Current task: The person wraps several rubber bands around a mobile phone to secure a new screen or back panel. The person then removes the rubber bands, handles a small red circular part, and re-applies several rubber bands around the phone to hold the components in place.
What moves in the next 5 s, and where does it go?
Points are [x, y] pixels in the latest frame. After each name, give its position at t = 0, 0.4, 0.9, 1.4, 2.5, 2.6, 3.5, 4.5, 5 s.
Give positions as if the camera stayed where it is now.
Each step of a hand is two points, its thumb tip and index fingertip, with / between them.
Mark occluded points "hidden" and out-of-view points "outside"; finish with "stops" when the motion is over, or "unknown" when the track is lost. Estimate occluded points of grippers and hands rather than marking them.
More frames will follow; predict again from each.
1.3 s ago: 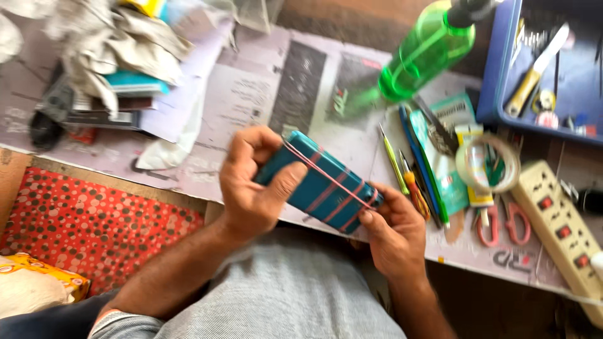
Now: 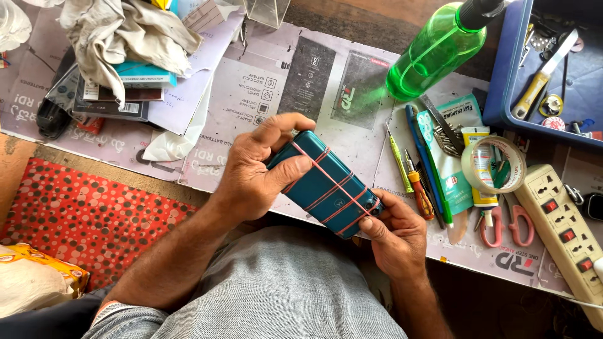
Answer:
teal phone wrapped in rubber bands: [325, 186] [330, 211] [291, 133] [305, 145] [343, 172] [341, 174] [358, 185] [364, 185] [360, 177]
red rubber band: hidden [343, 175] [343, 175] [342, 174] [375, 170] [374, 170] [388, 180] [383, 180] [364, 177]
left hand: [307, 163]/[309, 130] [296, 215]/[316, 175] [293, 131]/[302, 104] [310, 147]/[314, 137] [336, 168]/[321, 93] [336, 171]/[332, 103] [355, 187]/[365, 166] [363, 199]/[385, 162] [363, 177]/[375, 160]
right hand: [366, 221]/[365, 192] [374, 223]/[372, 197] [375, 170]/[379, 158] [351, 171]/[356, 166] [365, 169]/[366, 155] [363, 170]/[364, 155] [362, 186]/[383, 159] [370, 195]/[381, 172] [368, 193]/[370, 186]

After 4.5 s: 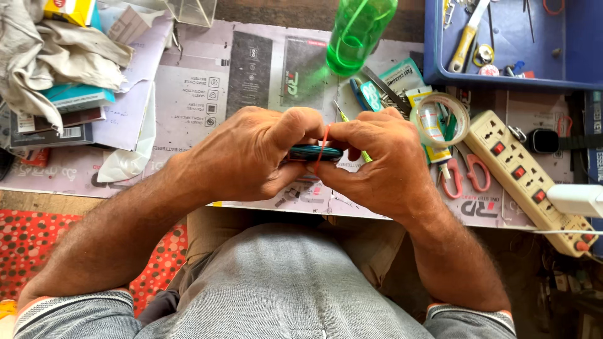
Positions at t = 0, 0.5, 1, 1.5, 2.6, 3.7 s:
teal phone wrapped in rubber bands: [306, 154] [299, 147] [278, 117] [280, 119] [235, 64] [211, 35]
red rubber band: [323, 146] [308, 148] [295, 104] [298, 103] [278, 131] [285, 120]
left hand: [311, 169]/[318, 126] [304, 147]/[307, 126] [277, 81]/[267, 44] [286, 92]/[278, 67] [221, 25]/[227, 23] outside
right hand: [318, 165]/[322, 139] [322, 165]/[324, 159] [316, 179]/[312, 157] [317, 166]/[311, 155] [307, 237]/[320, 228] [415, 214]/[365, 176]

